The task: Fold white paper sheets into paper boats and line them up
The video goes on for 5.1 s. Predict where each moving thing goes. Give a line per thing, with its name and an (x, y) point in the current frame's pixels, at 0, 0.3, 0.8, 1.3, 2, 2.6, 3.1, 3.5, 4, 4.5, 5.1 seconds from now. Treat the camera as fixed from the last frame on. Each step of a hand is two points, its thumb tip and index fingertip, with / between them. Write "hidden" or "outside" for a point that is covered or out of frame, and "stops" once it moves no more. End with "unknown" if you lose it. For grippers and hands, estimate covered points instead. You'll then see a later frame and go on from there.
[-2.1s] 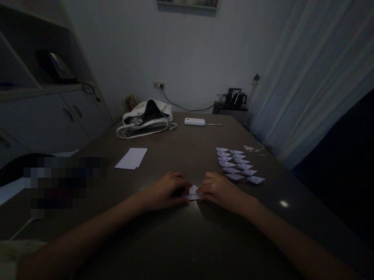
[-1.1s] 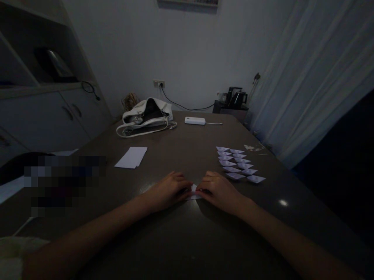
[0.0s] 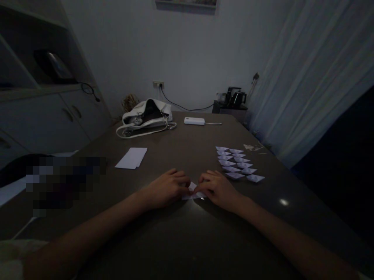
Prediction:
left hand: (185, 194)/(193, 195) (181, 194)/(185, 198) (171, 193)/(181, 199) (189, 196)/(188, 188) (185, 187)/(189, 184) (190, 196)/(189, 199) (189, 193)/(188, 194) (189, 193)/(190, 191) (190, 198)/(195, 200) (181, 199)/(180, 202) (177, 197)/(181, 200)
right hand: (203, 189)/(193, 194) (208, 189)/(200, 194) (214, 188)/(206, 194) (200, 193)/(199, 187) (200, 187)/(197, 187) (200, 198)/(198, 196) (199, 192)/(200, 193) (199, 192)/(198, 189) (204, 194)/(197, 198) (214, 193)/(208, 200) (211, 195)/(208, 198)

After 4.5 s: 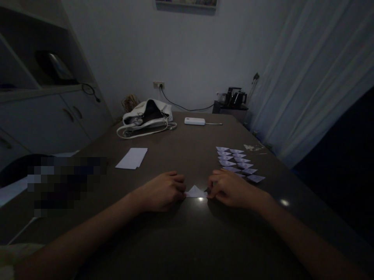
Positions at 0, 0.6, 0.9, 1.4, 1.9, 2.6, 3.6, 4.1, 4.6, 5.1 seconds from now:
folded white paper: (195, 192) (194, 192) (194, 192) (194, 187) (196, 191) (197, 193) (199, 190) (200, 194) (194, 179) (195, 183)
left hand: (181, 199)/(181, 202) (177, 197)/(182, 200) (176, 194)/(185, 197) (189, 188)/(190, 188) (196, 188)/(194, 193) (199, 195)/(195, 193) (198, 195)/(197, 186) (197, 196)/(199, 190) (193, 181)/(190, 182) (198, 192)/(193, 188)
right hand: (214, 194)/(208, 200) (211, 196)/(208, 198) (201, 197)/(199, 193) (200, 187)/(198, 188) (197, 187)/(199, 184) (195, 188)/(201, 187) (198, 188)/(203, 182) (198, 193)/(202, 180) (201, 181)/(202, 178) (197, 186)/(196, 188)

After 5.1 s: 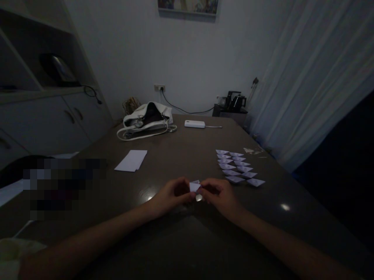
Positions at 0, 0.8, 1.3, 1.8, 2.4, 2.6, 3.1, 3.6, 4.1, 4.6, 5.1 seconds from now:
folded white paper: (195, 187) (195, 194) (197, 194) (197, 193) (195, 188) (196, 185) (191, 189) stops
left hand: (197, 196)/(193, 192) (191, 193)/(190, 194) (194, 192)/(193, 194) (196, 190)/(194, 192) (193, 183)/(193, 185) (193, 183)/(194, 182) (195, 189)/(194, 183) (196, 192)/(191, 185) (193, 185)/(192, 187) (196, 190)/(192, 190) (196, 189)/(193, 190)
right hand: (196, 190)/(196, 192) (193, 192)/(198, 196) (196, 191)/(196, 191) (195, 191)/(198, 190) (195, 189)/(198, 188) (196, 194)/(198, 194) (193, 197)/(193, 195) (195, 189)/(192, 186) (195, 188)/(196, 186) (196, 186)/(196, 185) (194, 191)/(195, 190)

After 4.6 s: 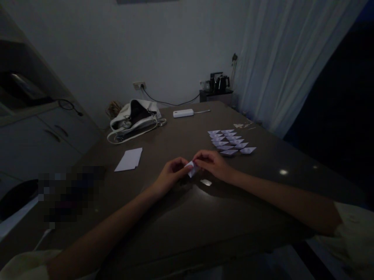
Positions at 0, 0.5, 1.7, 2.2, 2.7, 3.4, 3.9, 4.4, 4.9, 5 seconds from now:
left hand: (194, 167)/(191, 169) (194, 166)/(192, 169) (191, 168)/(190, 171) (191, 165)/(190, 168) (191, 165)/(190, 168) (191, 166)/(189, 165) (192, 169)/(188, 166) (192, 171)/(189, 165) (195, 173)/(193, 176) (195, 173)/(193, 178)
right hand: (194, 163)/(194, 164) (193, 168)/(194, 168) (194, 172)/(196, 172) (190, 167)/(190, 164) (191, 167)/(191, 161) (193, 168)/(194, 169) (193, 170)/(193, 163) (192, 173)/(194, 172) (193, 167)/(196, 169) (192, 168)/(196, 170)

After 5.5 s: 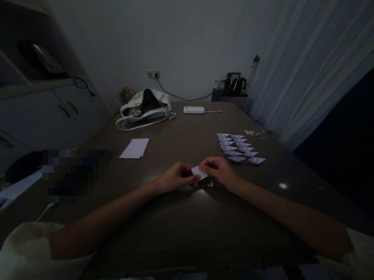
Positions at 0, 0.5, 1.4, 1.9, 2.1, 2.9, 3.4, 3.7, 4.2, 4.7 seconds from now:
folded white paper: (199, 173) (201, 171) (198, 170) (198, 180) (198, 180) (197, 180) (197, 176) stops
left hand: (202, 178)/(200, 182) (201, 178)/(197, 181) (194, 173)/(198, 171) (193, 182)/(197, 184) (193, 181)/(195, 183) (192, 181)/(194, 182) (193, 177)/(191, 177) (194, 175)/(191, 176) (194, 171)/(188, 175) (194, 171)/(188, 174)
right hand: (199, 166)/(201, 170) (201, 164)/(204, 169) (205, 170)/(202, 172) (204, 183)/(201, 184) (203, 184)/(201, 184) (202, 185)/(201, 184) (203, 179)/(203, 179) (204, 177)/(202, 176) (203, 172)/(203, 175) (203, 172)/(204, 175)

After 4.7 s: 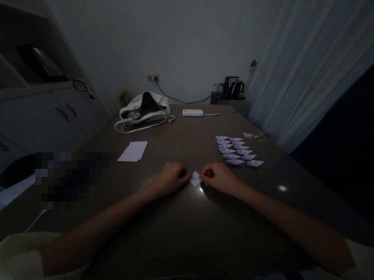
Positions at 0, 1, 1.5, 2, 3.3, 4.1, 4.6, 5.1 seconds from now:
left hand: (192, 175)/(186, 178) (191, 175)/(185, 173) (188, 177)/(193, 180) (182, 178)/(189, 181) (181, 177)/(187, 181) (191, 182)/(188, 176) (190, 174)/(187, 173) (188, 181)/(188, 182)
right hand: (201, 176)/(202, 179) (201, 177)/(204, 175) (200, 178)/(199, 176) (200, 178)/(194, 174) (203, 180)/(203, 173) (198, 179)/(198, 177) (198, 174)/(195, 168) (199, 182)/(197, 182)

